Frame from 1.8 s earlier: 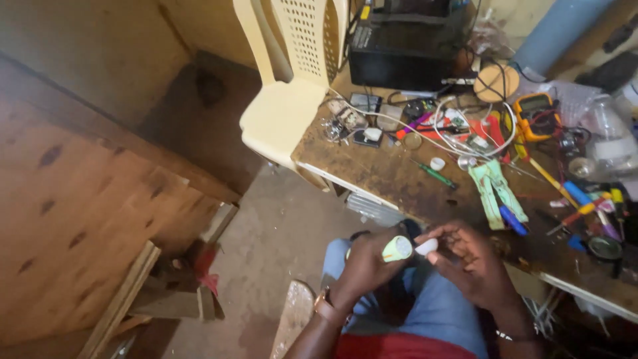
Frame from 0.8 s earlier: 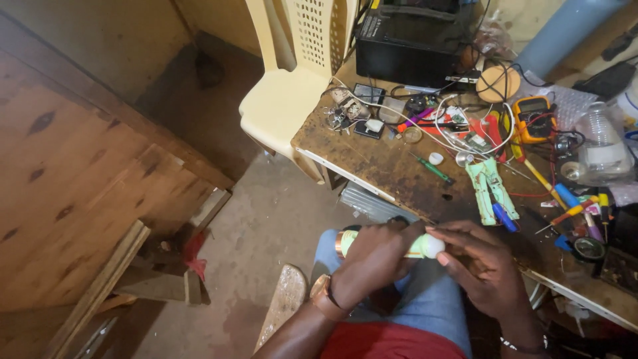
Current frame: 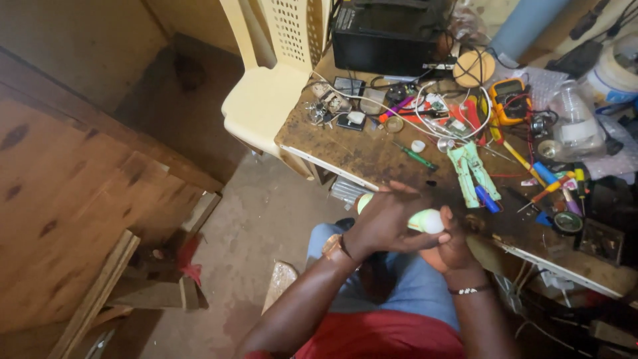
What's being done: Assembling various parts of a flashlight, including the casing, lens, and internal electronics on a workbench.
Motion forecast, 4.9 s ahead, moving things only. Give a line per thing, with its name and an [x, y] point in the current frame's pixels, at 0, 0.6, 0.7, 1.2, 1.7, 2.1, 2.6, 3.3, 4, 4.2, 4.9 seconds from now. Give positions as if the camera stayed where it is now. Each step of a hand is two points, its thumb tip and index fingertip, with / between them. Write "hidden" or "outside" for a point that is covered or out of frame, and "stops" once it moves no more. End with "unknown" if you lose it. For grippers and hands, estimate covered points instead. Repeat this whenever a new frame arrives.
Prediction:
mint green flashlight with copper rim: [401, 213] [410, 215] [410, 216] [399, 191] [392, 185] [423, 190] [421, 203] [427, 215] [418, 252] [416, 261] [414, 245]
white dome cap: [435, 222] [448, 223] [449, 224] [396, 162] [354, 164] hidden hidden hidden hidden hidden [402, 278]
left hand: [444, 242]/[433, 215] [461, 240]/[448, 213] [464, 240]/[450, 212] [394, 165]/[414, 178] [356, 163]/[377, 161] [397, 196]/[407, 203] [376, 180]/[372, 177] [389, 154]/[383, 165] [392, 161]/[383, 168] stops
right hand: [449, 202]/[415, 200] [456, 200]/[432, 200] [454, 197]/[438, 202] [460, 189]/[421, 177] [412, 216]/[422, 187] [428, 190]/[425, 186] [419, 214]/[417, 204] [423, 224]/[411, 229] unknown

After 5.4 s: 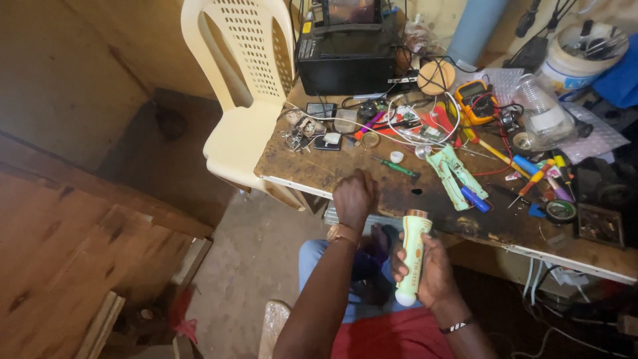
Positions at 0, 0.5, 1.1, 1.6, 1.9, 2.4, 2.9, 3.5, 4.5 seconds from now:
mint green flashlight with copper rim: [411, 258] [414, 256] [415, 255] [417, 261] [418, 261] [429, 272] [414, 257] [421, 274] [413, 258]
white dome cap: [405, 297] [407, 296] [411, 297] [415, 305] [415, 304] [417, 302] [418, 300] [420, 319] [409, 301]
left hand: [368, 178]/[362, 185] [368, 176]/[362, 185] [367, 175]/[363, 186] [367, 176]/[363, 186] [368, 176]/[363, 185] [368, 176]/[363, 185] [385, 210]/[390, 194] [414, 246]/[406, 222] [416, 241]/[408, 219]
right hand: [423, 236]/[401, 237] [426, 234]/[404, 236] [435, 228]/[398, 229] [435, 234]/[401, 241] [440, 232]/[404, 242] [396, 270]/[408, 267] [415, 242]/[404, 236] [427, 248]/[413, 235] [422, 235]/[409, 229]

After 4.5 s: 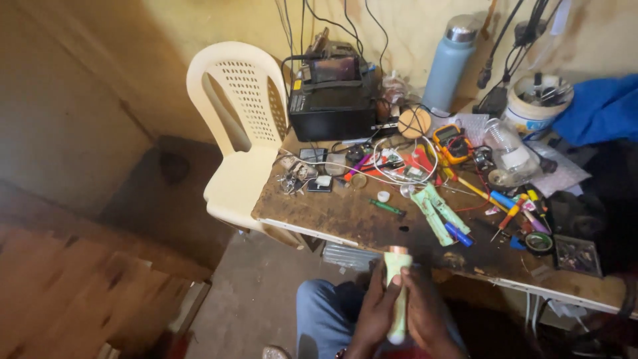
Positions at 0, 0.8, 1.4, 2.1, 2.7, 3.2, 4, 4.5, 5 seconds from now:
mint green flashlight with copper rim: [398, 294] [353, 204] [353, 197] [354, 201] [367, 176] [379, 179] [386, 196] [385, 194] [382, 181]
white dome cap: [396, 338] [362, 234] [363, 228] [364, 232] [380, 210] [394, 216] [388, 237] [392, 233] hidden
thin black charging cable: [415, 122] [415, 122] [417, 116] [415, 108] [409, 121] stops
left hand: [398, 277]/[392, 256] [361, 197]/[359, 201] [364, 191]/[359, 193] [364, 193]/[361, 195] [380, 164]/[376, 152] [388, 162]/[399, 162] [371, 177]/[401, 193] [369, 177]/[403, 189] [378, 188]/[374, 156]
right hand: [405, 271]/[394, 266] [465, 132]/[465, 123] [439, 101]/[454, 118] [475, 64]/[475, 72] [409, 169]/[399, 171] [408, 170]/[403, 165] [402, 174]/[400, 165] [399, 178]/[399, 169] [401, 177]/[404, 178]

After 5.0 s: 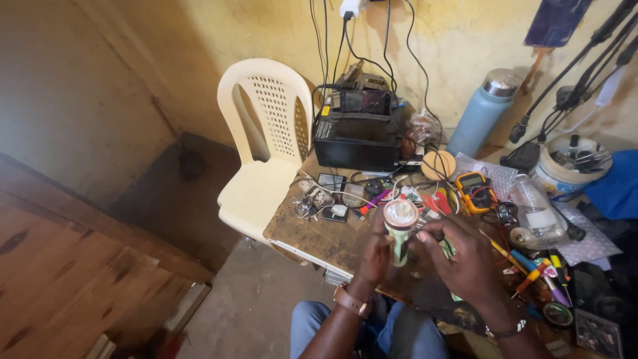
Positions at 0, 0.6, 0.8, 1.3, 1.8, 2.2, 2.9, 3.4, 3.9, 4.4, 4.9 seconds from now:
mint green flashlight with copper rim: [400, 229] [394, 229] [394, 230] [388, 237] [387, 236] [385, 230] [390, 230] [395, 231] [387, 232] [392, 232] [383, 230]
left hand: [395, 237]/[395, 201] [385, 238]/[393, 219] [384, 239]/[396, 215] [373, 234]/[391, 218] [376, 239]/[378, 247] [376, 245]/[379, 247] [388, 246]/[389, 253] [401, 245]/[402, 217] [403, 244]/[396, 213] [407, 241]/[402, 218] [394, 238]/[381, 207]
right hand: [422, 235]/[424, 234] [414, 238]/[419, 239] [414, 239]/[417, 240] [410, 240]/[412, 240] [401, 240]/[406, 241] [400, 244]/[407, 247] [406, 240]/[414, 246] [412, 240]/[417, 243] [407, 250]/[412, 230] [405, 242]/[409, 240] [425, 264]/[417, 256]

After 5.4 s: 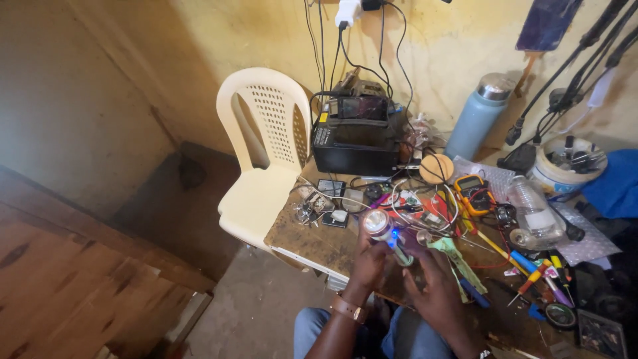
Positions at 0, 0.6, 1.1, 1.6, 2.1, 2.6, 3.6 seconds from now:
mint green flashlight with copper rim: [387, 235] [384, 234] [420, 243] [467, 219] [467, 155] [455, 153] [467, 178]
white dome cap: hidden hidden hidden [469, 259] hidden hidden [494, 195]
thin black charging cable: [437, 181] [435, 181] [435, 180] [437, 175] [437, 166] [435, 167] [440, 183]
left hand: [392, 248]/[380, 213] [394, 246]/[382, 218] [423, 257]/[400, 229] [388, 242]/[385, 229] [371, 246]/[369, 241] [370, 246]/[369, 236] [409, 290]/[409, 266]
right hand: [407, 270]/[405, 252] [403, 268]/[405, 242] [411, 261]/[406, 255] [450, 217]/[455, 209] [467, 166]/[469, 153] [459, 162]/[466, 157] [479, 300]/[483, 283]

